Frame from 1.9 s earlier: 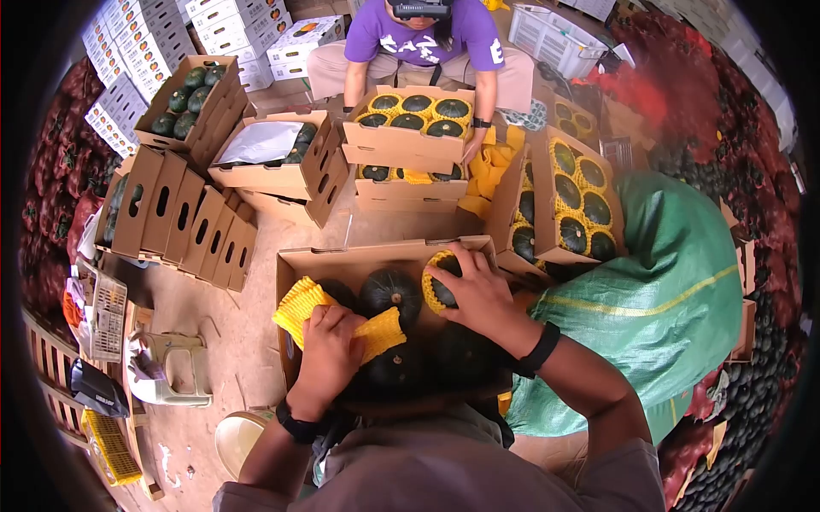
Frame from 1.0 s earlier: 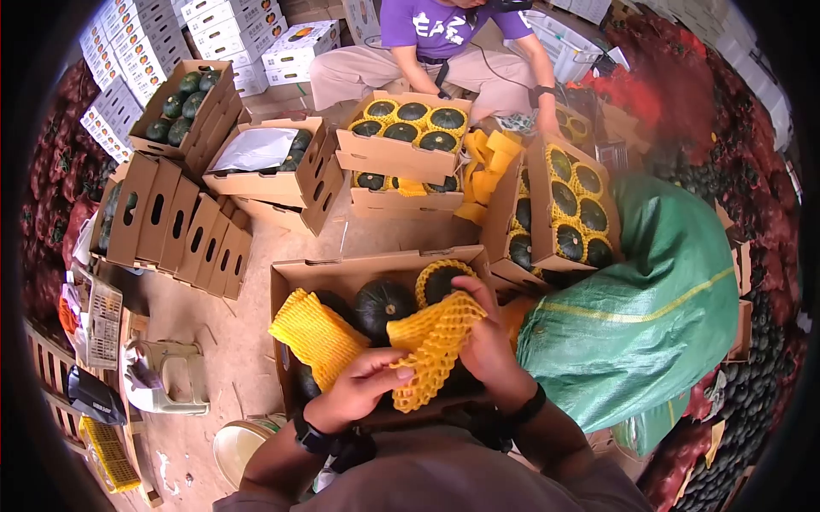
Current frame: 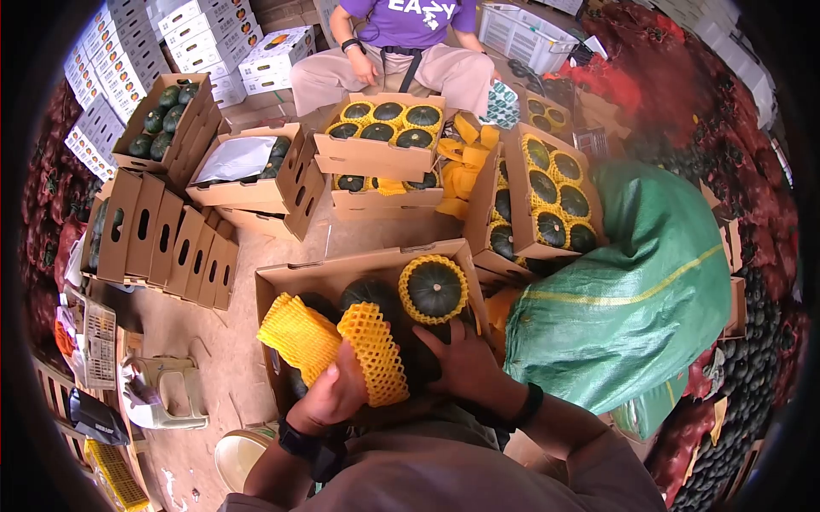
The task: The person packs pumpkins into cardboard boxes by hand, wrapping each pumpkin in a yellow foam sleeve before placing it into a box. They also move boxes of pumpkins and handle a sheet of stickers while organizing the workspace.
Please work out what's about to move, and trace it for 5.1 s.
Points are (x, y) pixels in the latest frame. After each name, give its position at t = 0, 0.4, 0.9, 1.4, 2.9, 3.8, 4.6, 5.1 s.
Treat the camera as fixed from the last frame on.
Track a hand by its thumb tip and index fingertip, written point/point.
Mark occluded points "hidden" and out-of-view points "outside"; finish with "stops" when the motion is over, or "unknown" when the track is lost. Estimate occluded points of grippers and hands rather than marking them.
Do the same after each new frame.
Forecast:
dark green pumpkin: (433, 355) (396, 326) (406, 341) (387, 340) (444, 349) stops
dark green pumpkin: (370, 300) (370, 300) (370, 300) (370, 300) (370, 300) (370, 300) (370, 300) (361, 316)
yellow foam net sleeve: (373, 353) (336, 309) (406, 304) (386, 337) (431, 353) stops
yellow foam net sleeve: (300, 337) (300, 337) (300, 337) (300, 337) (342, 391) (394, 405) (367, 338) (280, 362)
left hand: (324, 371)/(369, 317) (398, 379)/(357, 305) (401, 374)/(355, 305) (378, 356)/(347, 301) (327, 395)/(325, 370) (398, 391)/(366, 373) (378, 380)/(364, 360) (224, 418)/(298, 310)
right hand: (434, 384)/(424, 330) (464, 354)/(458, 301) (447, 314)/(457, 297) (424, 327)/(412, 291) (402, 384)/(390, 343) (395, 390)/(382, 368) (476, 294)/(424, 270) (352, 337)/(337, 299)

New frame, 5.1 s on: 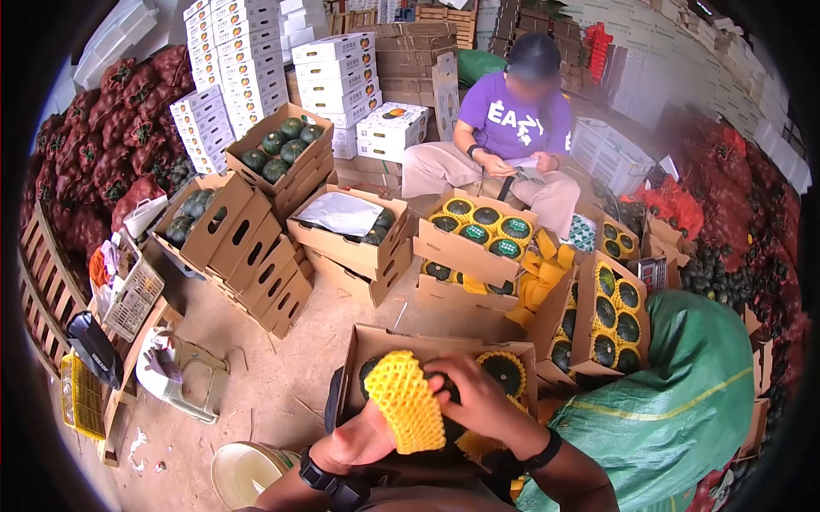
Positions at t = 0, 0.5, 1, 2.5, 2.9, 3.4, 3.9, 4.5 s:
dark green pumpkin: (442, 388) (411, 383) (442, 411) (452, 406) (433, 375) (442, 374) stops
yellow foam net sleeve: (406, 402) (367, 370) (439, 379) (447, 406) (430, 375) (442, 371) stops
yellow foam net sleeve: (482, 440) (482, 440) (482, 440) (482, 440) (482, 440) (516, 404) (481, 439) (514, 421)
left hand: (332, 432)/(413, 369) (422, 417)/(387, 367) (428, 430)/(413, 374) (411, 399)/(425, 386) (392, 382)/(388, 367) (446, 422)/(439, 380) (466, 452)/(433, 439) (476, 452)/(462, 427)
right hand: (435, 401)/(432, 369) (439, 409)/(457, 363) (477, 385)/(486, 374) (453, 432)/(467, 362) (433, 402)/(422, 356) (520, 420)/(516, 406) (483, 445)/(470, 442) (471, 444)/(478, 424)

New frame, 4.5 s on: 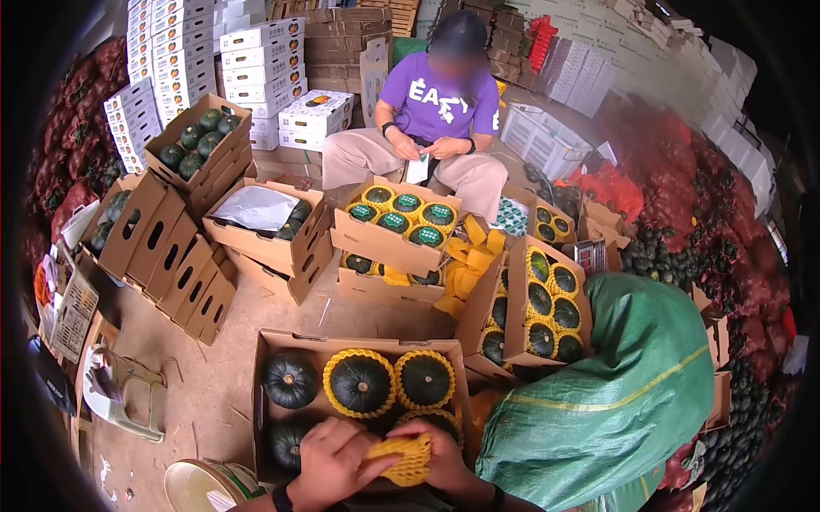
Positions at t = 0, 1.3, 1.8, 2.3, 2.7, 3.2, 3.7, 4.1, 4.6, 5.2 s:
dark green pumpkin: (350, 450) (350, 450) (350, 443) (359, 438) (359, 448) (354, 432) (334, 436) (348, 457) (359, 444) (359, 444)
yellow foam net sleeve: (402, 460) (287, 391) (268, 412) (320, 406) (340, 410) (336, 418) (324, 435) (339, 458) (359, 444) (359, 444)
left hand: (398, 467)/(376, 442) (187, 421)/(273, 345) (237, 423)/(261, 376) (339, 454)/(337, 400) (332, 465)/(336, 413) (359, 449)/(318, 390) (309, 436)/(343, 416) (314, 468)/(310, 424) (325, 466)/(321, 433) (332, 463)/(328, 430)
right hand: (394, 457)/(398, 434) (351, 424)/(344, 403) (365, 465)/(350, 411) (403, 417)/(380, 382) (382, 415)/(381, 410) (368, 413)/(358, 388) (336, 471)/(345, 401) (361, 483)/(333, 438) (448, 431)/(448, 406) (507, 401)/(507, 399)

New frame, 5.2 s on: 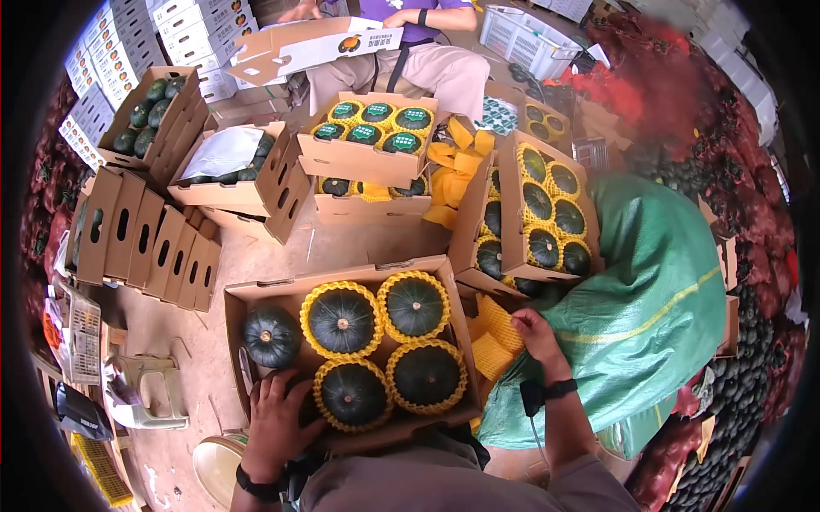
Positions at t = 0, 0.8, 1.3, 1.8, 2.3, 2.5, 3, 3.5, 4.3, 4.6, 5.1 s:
yellow foam net sleeve: (500, 323) (521, 315) (534, 324) (549, 333) (492, 367) (481, 372) (448, 379) (281, 434) (309, 379) (327, 415) (297, 440)
yellow foam net sleeve: hidden hidden hidden (577, 309) (539, 329) (529, 332) (503, 334) (395, 354) (404, 351) stops
right hand: (512, 321)/(512, 319) (525, 327)/(519, 320) (485, 359)/(485, 346) (577, 332)/(559, 316) (533, 360)/(511, 337) (516, 369)/(508, 333) (473, 387)/(471, 340) (394, 366)/(398, 329) (310, 387)/(321, 370) (365, 377)/(331, 358) (304, 409)/(300, 408)

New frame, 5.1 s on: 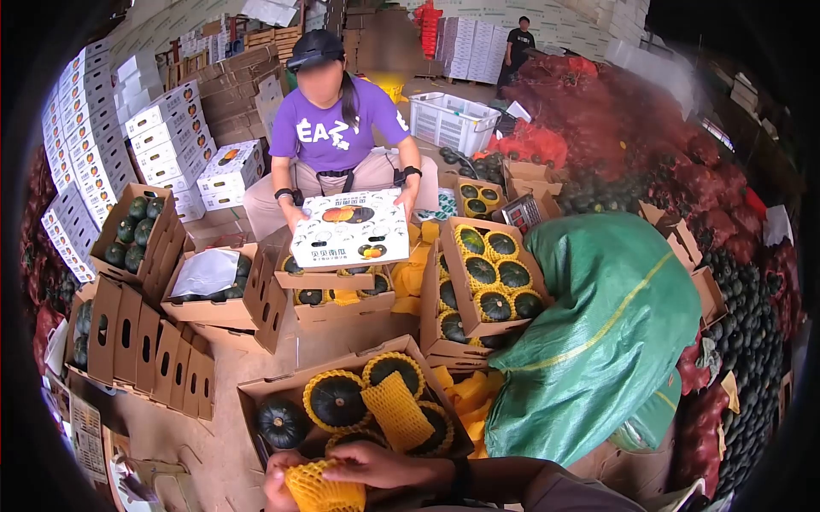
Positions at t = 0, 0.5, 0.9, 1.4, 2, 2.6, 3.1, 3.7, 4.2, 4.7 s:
dark green pumpkin: (282, 422) (283, 425) (329, 433) (325, 427) (310, 446) (273, 422) stops
yellow foam net sleeve: (325, 488) (293, 430) (320, 425) (325, 428) (308, 448) (271, 423) stops
yellow foam net sleeve: (397, 412) (397, 412) (397, 412) (397, 412) (397, 412) (397, 412) (391, 429) (364, 468) (363, 458) (336, 435)
left hand: (291, 471)/(298, 453) (285, 412)/(271, 400) (287, 424)/(301, 398) (293, 421)/(273, 391) (262, 459)/(283, 424) (265, 463)/(261, 472) (318, 480)/(300, 454) (353, 480)/(317, 463) (306, 482)/(298, 461) (279, 464)/(273, 445)
right hand: (327, 453)/(323, 458) (296, 439)/(290, 415) (350, 398)/(332, 392) (342, 419)/(337, 387) (319, 450)/(315, 400) (282, 446)/(255, 404) (382, 424)/(385, 388) (349, 465)/(342, 448) (362, 444)/(328, 431) (321, 414)/(315, 416)

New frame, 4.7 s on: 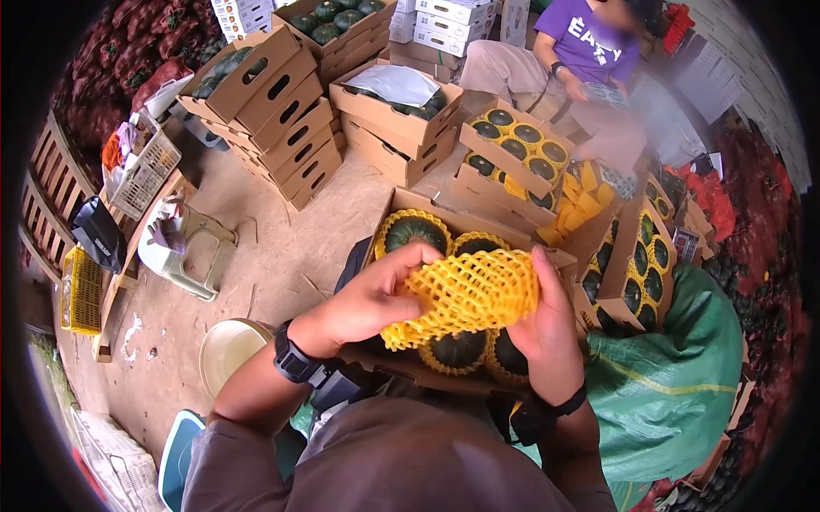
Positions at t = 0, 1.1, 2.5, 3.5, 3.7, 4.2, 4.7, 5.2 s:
open cardboard box of pumpkins: (468, 292) (468, 292) (458, 302) (465, 245) (470, 244) (470, 232) stops
open cardboard box of bare pumpkins: (238, 72) (238, 72) (238, 72) (238, 72) (238, 72) (238, 72) (269, 106) (424, 262)
dark green pumpkin: hidden (444, 341) (433, 221) (433, 221) (433, 221) hidden hidden hidden
yellow foam net sleeve: (461, 297) (442, 362) (433, 221) (433, 221) (433, 221) hidden hidden hidden
left hand: (414, 288)/(422, 263) (420, 283)/(435, 259) (354, 358)/(349, 300) (370, 284)/(347, 240) (382, 273)/(362, 230) (360, 251)/(343, 213) (226, 165)/(254, 142) (318, 241)/(339, 225)
right hand: (518, 265)/(507, 263) (524, 296)/(494, 300) (555, 321)/(579, 294) (514, 268)/(511, 265) (515, 248)/(508, 248) (268, 59)/(267, 74) (312, 64)/(303, 81) (544, 291)/(524, 297)

